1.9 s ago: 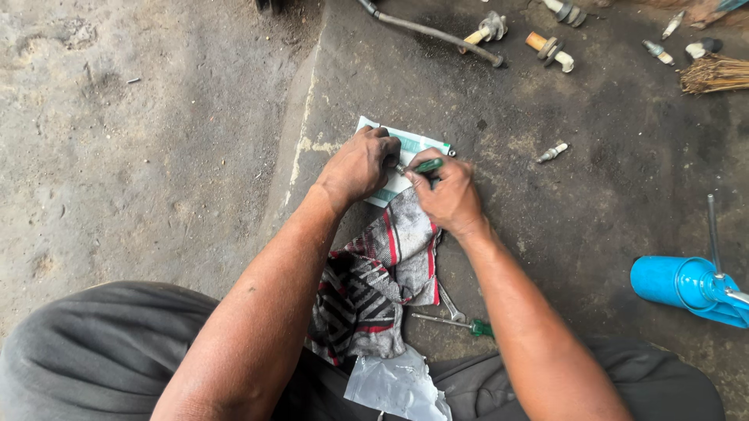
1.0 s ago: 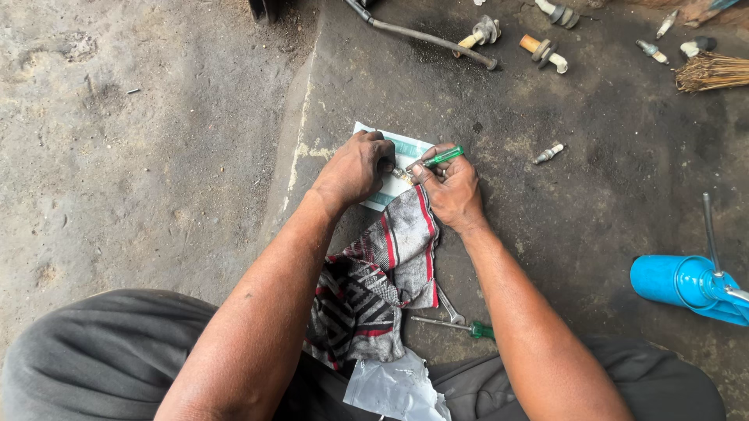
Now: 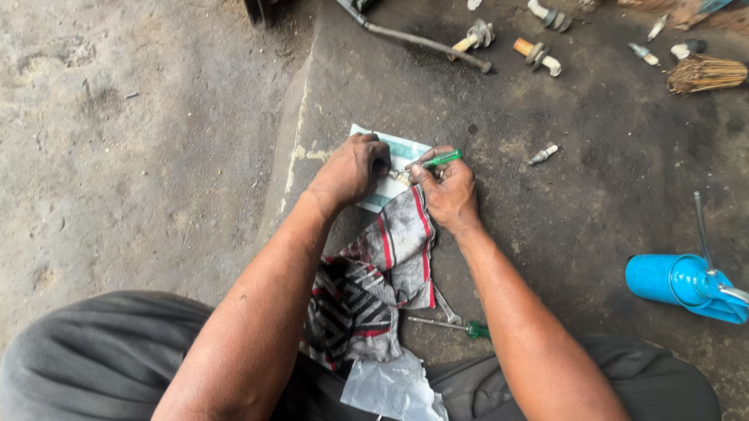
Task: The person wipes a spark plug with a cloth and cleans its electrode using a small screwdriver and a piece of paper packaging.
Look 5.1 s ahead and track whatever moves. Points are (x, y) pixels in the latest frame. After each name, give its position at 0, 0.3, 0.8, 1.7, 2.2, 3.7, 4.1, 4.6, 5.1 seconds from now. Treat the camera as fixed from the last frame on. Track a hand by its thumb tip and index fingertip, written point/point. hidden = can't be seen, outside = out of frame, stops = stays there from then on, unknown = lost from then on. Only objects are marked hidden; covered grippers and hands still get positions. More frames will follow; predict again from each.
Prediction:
white ceramic spark plug: (397, 175) (397, 175) (398, 174) (394, 172) (395, 172) (399, 175) (398, 173) (401, 131) (417, 135)
small green screwdriver: (434, 161) (435, 158) (434, 156) (425, 157) (433, 154) (435, 154) (433, 149) (451, 164) hidden
grey patterned cloth with red stripes: (370, 278) (370, 278) (370, 278) (370, 278) (370, 278) (370, 278) (370, 278) (370, 278) (410, 239)
left hand: (378, 170)/(384, 164) (380, 171)/(383, 165) (377, 172)/(382, 166) (377, 170)/(381, 164) (376, 170)/(383, 163) (384, 177)/(384, 168) (387, 176)/(387, 167) (396, 136)/(388, 122) (409, 99)/(413, 95)
right hand: (412, 169)/(420, 161) (414, 166)/(421, 159) (413, 165)/(421, 156) (408, 171)/(414, 161) (412, 166)/(422, 153) (416, 159)/(424, 152) (412, 162)/(420, 149) (441, 187)/(466, 190) (458, 150)/(451, 141)

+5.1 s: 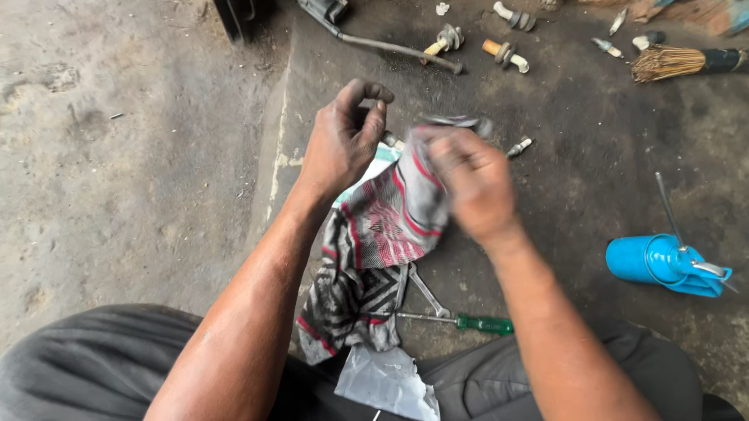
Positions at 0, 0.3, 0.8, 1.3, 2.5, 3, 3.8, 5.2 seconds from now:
white ceramic spark plug: (391, 140) (393, 135) (396, 125) hidden hidden hidden hidden (464, 108)
grey patterned cloth with red stripes: (380, 237) (367, 238) (388, 218) (372, 242) (375, 224) (366, 229) (362, 245) (361, 253)
left hand: (380, 107)/(384, 103) (406, 114)/(414, 103) (379, 85)/(389, 74) (428, 153)/(449, 126) (391, 100)/(381, 80) (399, 128)/(402, 119) (401, 153)/(396, 143) (392, 148)/(371, 159)
right hand: (428, 152)/(422, 144) (412, 140)/(418, 138) (463, 112)/(450, 122) (434, 137)/(420, 143) (428, 115)/(414, 118) (420, 129)/(418, 157) (422, 148)/(414, 168) (478, 116)/(484, 100)

